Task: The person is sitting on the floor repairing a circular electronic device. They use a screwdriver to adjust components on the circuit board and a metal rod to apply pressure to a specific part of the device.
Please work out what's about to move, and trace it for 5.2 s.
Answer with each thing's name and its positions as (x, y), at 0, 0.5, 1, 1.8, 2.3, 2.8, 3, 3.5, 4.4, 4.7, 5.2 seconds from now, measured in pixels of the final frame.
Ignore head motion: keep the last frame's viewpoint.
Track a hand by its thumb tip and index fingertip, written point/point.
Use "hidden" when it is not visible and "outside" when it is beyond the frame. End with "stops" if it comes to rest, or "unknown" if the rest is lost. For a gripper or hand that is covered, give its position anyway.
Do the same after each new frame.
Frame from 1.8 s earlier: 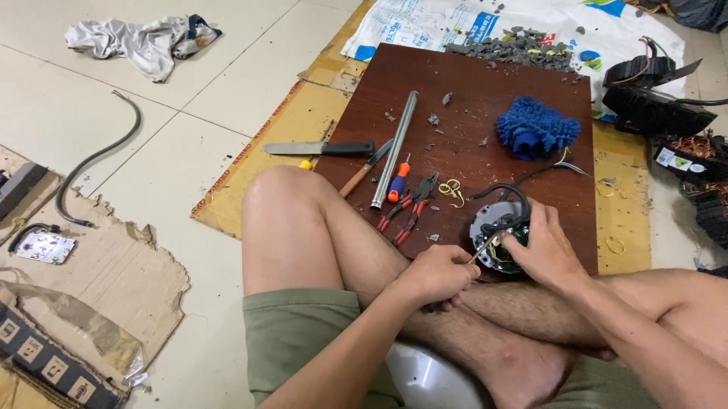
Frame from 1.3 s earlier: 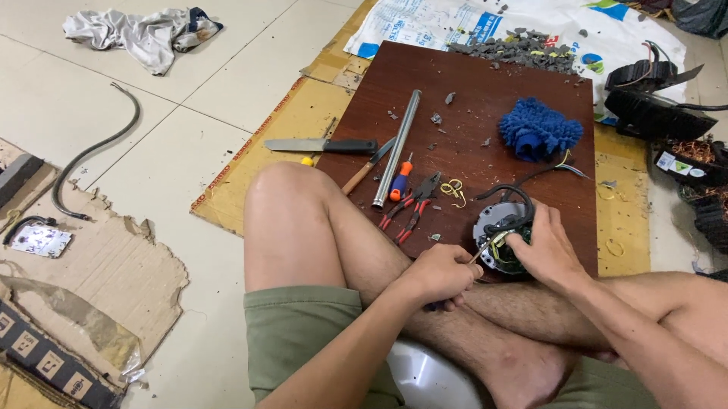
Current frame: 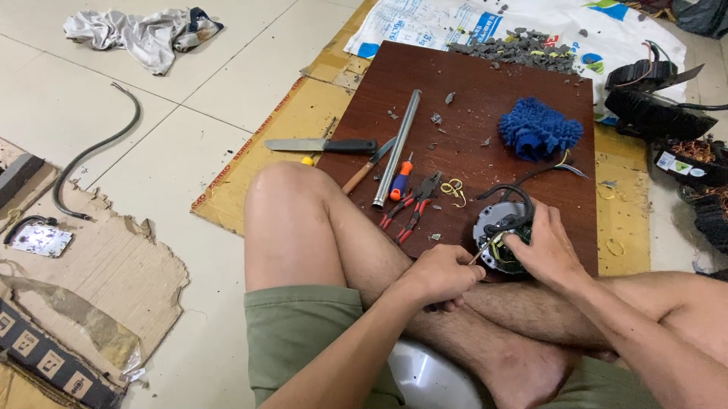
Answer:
long thin screwdriver with dark blue handle: (473, 260) (472, 262) (473, 262) (473, 262) (475, 262) (475, 260) (475, 261) (474, 262) hidden hidden (453, 223)
left hand: (474, 277)/(467, 270) (473, 278)/(467, 271) (474, 278)/(467, 270) (475, 277)/(470, 270) (478, 276)/(469, 270) (480, 278)/(469, 269) (479, 277)/(469, 270) (479, 275)/(470, 269) (461, 245)/(458, 250) (461, 241)/(452, 245) (447, 220)/(421, 216)
right hand: (505, 237)/(527, 203) (505, 234)/(526, 204) (509, 235)/(528, 205) (508, 235)/(528, 204) (509, 235)/(526, 203) (508, 234)/(526, 201) (508, 236)/(525, 200) (505, 236)/(521, 197) (529, 237)/(534, 203) (524, 219)/(528, 208) (527, 199)/(522, 214)

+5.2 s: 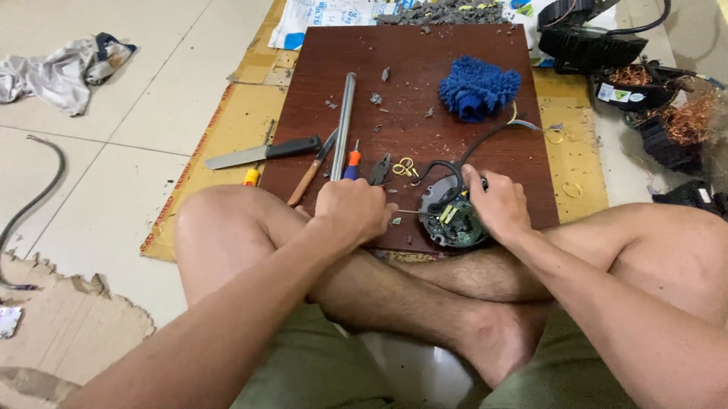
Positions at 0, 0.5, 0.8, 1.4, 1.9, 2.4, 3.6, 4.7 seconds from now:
round electronic device with circuit board and cables: (454, 214) (454, 218) (447, 218) (443, 220) (443, 218) (450, 201) (467, 190) (475, 181)
long thin screwdriver with dark blue handle: (395, 211) (418, 222) (393, 221) (385, 211) (379, 203) (390, 195) (398, 219) (305, 170)
left hand: (387, 210)/(363, 210) (407, 208)/(393, 217) (377, 201)/(365, 213) (382, 195)/(384, 205) (372, 181)/(357, 191) (376, 186)/(354, 196) (396, 230)/(402, 219) (355, 186)/(345, 178)
right hand: (463, 171)/(466, 185) (466, 173)/(468, 193) (461, 173)/(467, 190) (469, 178)/(466, 189) (457, 176)/(460, 183) (483, 173)/(486, 185) (486, 185)/(493, 158) (478, 193)/(499, 168)

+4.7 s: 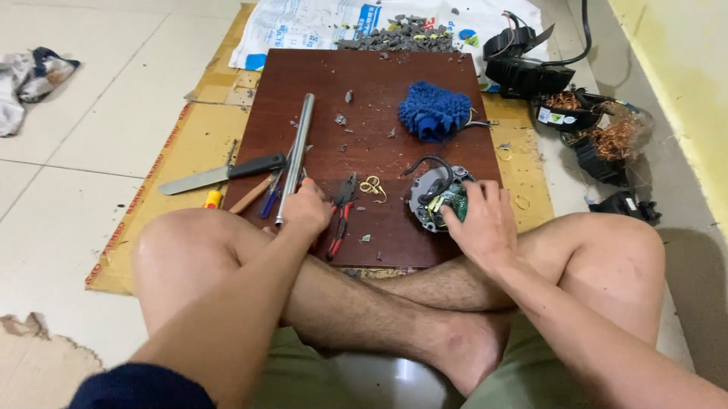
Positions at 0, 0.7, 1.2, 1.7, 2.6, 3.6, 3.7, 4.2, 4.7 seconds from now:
round electronic device with circuit board and cables: (442, 199) (441, 197) (440, 220) (433, 219) (443, 223) (434, 228) (435, 228) (438, 236) (450, 230)
orange and blue screwdriver: hidden (425, 202) (416, 223) (404, 236) (481, 183) (455, 186) (453, 186) (430, 194) (446, 207)
left hand: (328, 204)/(318, 196) (421, 212)/(410, 203) (406, 225)/(400, 227) (402, 231)/(387, 238) (435, 207)/(420, 206) (417, 225)/(416, 244) (417, 225)/(415, 242) (420, 222)/(414, 243) (320, 204)/(297, 193)
right hand: (446, 210)/(464, 187) (441, 241)/(448, 215) (449, 258)/(464, 244) (442, 247)/(455, 234) (451, 204)/(458, 207) (436, 208)/(448, 209) (437, 206)/(446, 209) (424, 220)/(439, 213) (434, 227)/(437, 220)

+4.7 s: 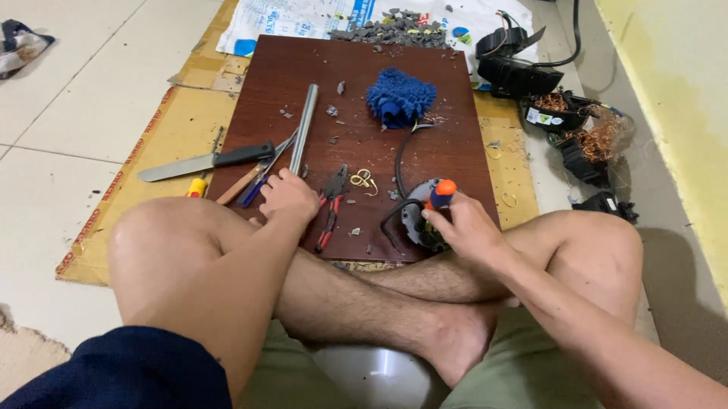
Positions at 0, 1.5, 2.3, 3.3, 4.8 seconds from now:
silver metal rod: (299, 145) (451, 181) (454, 158) (362, 180) (291, 163)
left hand: (310, 191)/(287, 179) (425, 244)/(404, 265) (428, 230)/(400, 249) (370, 207)/(359, 209) (317, 194)/(301, 186)

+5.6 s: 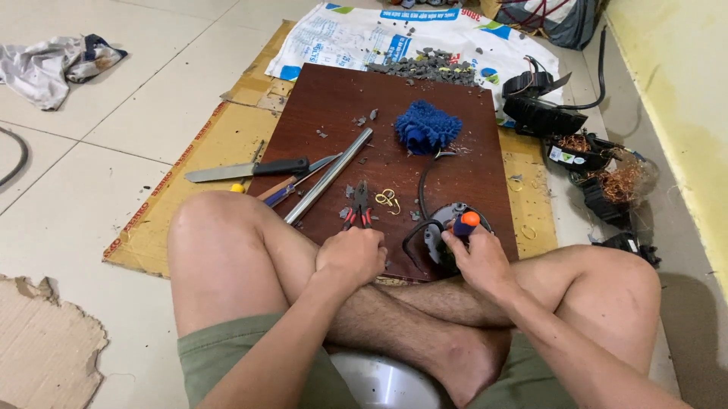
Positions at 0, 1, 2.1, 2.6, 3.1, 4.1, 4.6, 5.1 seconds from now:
round electronic device with circuit board and cables: (455, 234) (456, 235) (453, 235) (435, 232) (432, 237) (427, 247) (426, 248) (422, 243)
orange and blue screwdriver: (465, 224) (464, 225) (462, 226) (436, 219) hidden hidden hidden (388, 232)
left hand: (376, 250)/(375, 255) (379, 250)/(371, 250) (376, 249)/(369, 251) (377, 252)/(369, 254) (462, 220)/(448, 207) (415, 234)/(403, 237) (413, 226)/(402, 232) (393, 218)/(384, 226)
right hand: (448, 235)/(451, 228) (444, 249)/(458, 240) (439, 255)/(459, 236) (419, 235)/(436, 232) (441, 232)/(430, 222) (439, 206)/(441, 222) stops

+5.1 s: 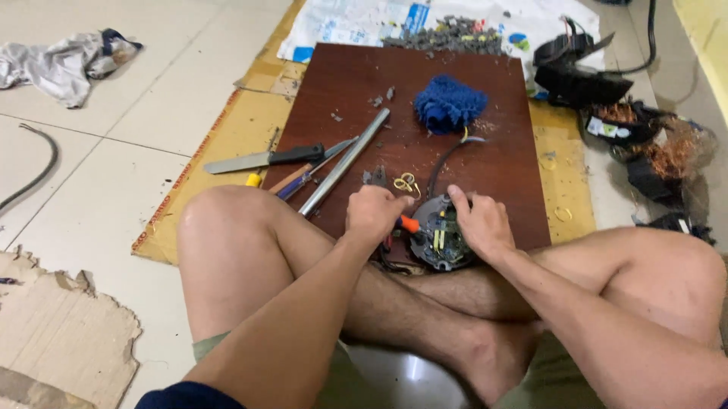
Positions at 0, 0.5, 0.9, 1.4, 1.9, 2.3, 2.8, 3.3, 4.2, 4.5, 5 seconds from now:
round electronic device with circuit board and cables: (442, 233) (452, 236) (448, 235) (450, 231) (454, 233) (453, 232) (450, 233) (453, 233) (457, 232) stops
orange and blue screwdriver: (404, 223) (410, 227) (416, 230) (414, 230) (426, 237) (427, 242) (427, 249) (426, 247) (436, 237) (435, 242) hidden
left hand: (409, 208)/(400, 217) (419, 225)/(417, 235) (416, 213)/(400, 221) (414, 219)/(403, 236) (435, 247)/(412, 245) (430, 252)/(416, 251) (424, 257)/(417, 259) (423, 258)/(422, 249) (435, 242)/(431, 240) (434, 250)/(429, 246) (436, 245)/(429, 240)
right hand: (454, 192)/(461, 212) (463, 184)/(473, 201) (458, 188)/(469, 203) (456, 188)/(462, 214) (461, 190)/(472, 209) (472, 191)/(479, 210) (465, 192)/(478, 206) (469, 194)/(478, 210) (474, 194)/(481, 212) (471, 195)/(474, 210) (468, 195)/(480, 206)

